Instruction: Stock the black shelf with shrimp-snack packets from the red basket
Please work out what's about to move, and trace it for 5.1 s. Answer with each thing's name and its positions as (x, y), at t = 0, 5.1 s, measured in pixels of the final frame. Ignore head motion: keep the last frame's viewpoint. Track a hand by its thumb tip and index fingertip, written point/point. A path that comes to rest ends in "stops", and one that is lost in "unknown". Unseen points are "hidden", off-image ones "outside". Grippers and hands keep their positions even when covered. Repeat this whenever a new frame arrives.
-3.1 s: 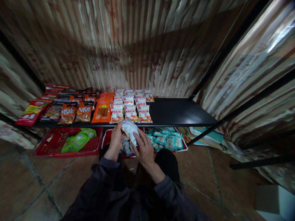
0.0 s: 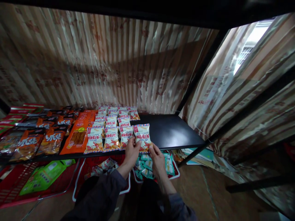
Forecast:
white shrimp-snack packet: (142, 138) (135, 118)
right hand: (150, 146)/(149, 142) (128, 139)/(127, 134)

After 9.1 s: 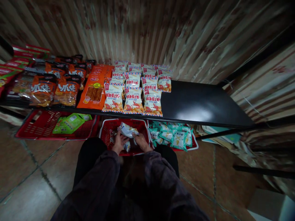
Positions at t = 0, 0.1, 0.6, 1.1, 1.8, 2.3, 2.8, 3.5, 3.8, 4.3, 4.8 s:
white shrimp-snack packet: (129, 131) (129, 132) (131, 142) (132, 151) (133, 147) (137, 148) (132, 137) (128, 130) (126, 129) (126, 135) (121, 148)
left hand: (119, 130)/(123, 131) (118, 128)/(123, 129) (124, 142)/(123, 133) (123, 147)/(125, 141) (122, 144)/(126, 143) (122, 152)/(127, 146) (117, 144)/(122, 140) (111, 139)/(116, 137) (113, 138)/(117, 135) (112, 135)/(112, 129) (115, 138)/(112, 134)
right hand: (133, 134)/(132, 134) (134, 135)/(133, 133) (143, 145)/(142, 135) (142, 145)/(142, 143) (144, 135)/(145, 137) (146, 128)/(148, 131) (151, 123)/(150, 120) (150, 125)/(147, 116) (136, 147)/(135, 133) (134, 153)/(134, 141) (143, 149)/(142, 145)

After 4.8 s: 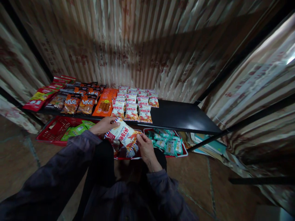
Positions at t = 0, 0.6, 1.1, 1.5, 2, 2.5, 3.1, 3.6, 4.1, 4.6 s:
white shrimp-snack packet: (124, 134) (131, 130) (129, 132) (131, 131) (134, 131) (130, 130) (132, 137) (132, 131) (129, 129) (130, 128)
left hand: (122, 126)/(120, 126) (120, 120)/(120, 121) (121, 117)/(119, 120) (123, 116)/(122, 118) (125, 118)/(124, 120) (129, 131)/(126, 127) (129, 139)/(129, 133) (126, 140)/(125, 142) (124, 139)/(122, 138) (124, 139)/(122, 136)
right hand: (137, 135)/(137, 135) (140, 138)/(141, 137) (132, 143)/(134, 143) (133, 143)/(136, 142) (135, 142)/(138, 141) (138, 140)/(138, 139) (142, 126)/(142, 127) (145, 121)/(145, 123) (143, 131)/(139, 132) (135, 140)/(134, 137)

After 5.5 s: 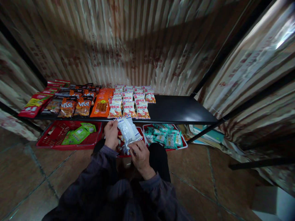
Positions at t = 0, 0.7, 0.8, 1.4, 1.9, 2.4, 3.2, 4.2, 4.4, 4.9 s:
white shrimp-snack packet: (129, 131) (129, 129) (130, 130) (132, 133) (130, 136) (131, 138) (128, 138) (145, 127) (148, 125) (160, 116)
left hand: (118, 120)/(117, 124) (117, 118)/(115, 122) (117, 119)/(116, 123) (120, 122)/(121, 121) (123, 122)/(122, 122) (124, 123)/(122, 126) (126, 124)/(123, 126) (141, 124)/(139, 125) (147, 125)/(144, 124) (160, 114)/(157, 116)
right hand: (133, 147)/(128, 147) (137, 146)/(135, 145) (142, 142)/(141, 140) (144, 137)/(145, 137) (144, 138)/(142, 139) (149, 136)/(147, 140) (140, 145)/(136, 135) (152, 132)/(148, 130) (156, 129)/(151, 128) (165, 122)/(161, 121)

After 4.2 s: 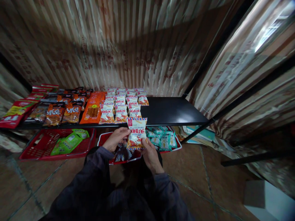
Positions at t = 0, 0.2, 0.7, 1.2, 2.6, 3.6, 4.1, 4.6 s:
white shrimp-snack packet: (136, 133) (140, 130) (151, 120) (154, 104) (146, 99) stops
left hand: (132, 131)/(131, 131) (138, 131)/(136, 130) (151, 119)/(149, 120) (151, 108)/(149, 105) (153, 105)/(148, 99) (152, 105)/(146, 101) stops
right hand: (143, 139)/(140, 136) (147, 135)/(143, 134) (157, 126)/(154, 125) (157, 108)/(155, 109) (150, 105)/(149, 104) unknown

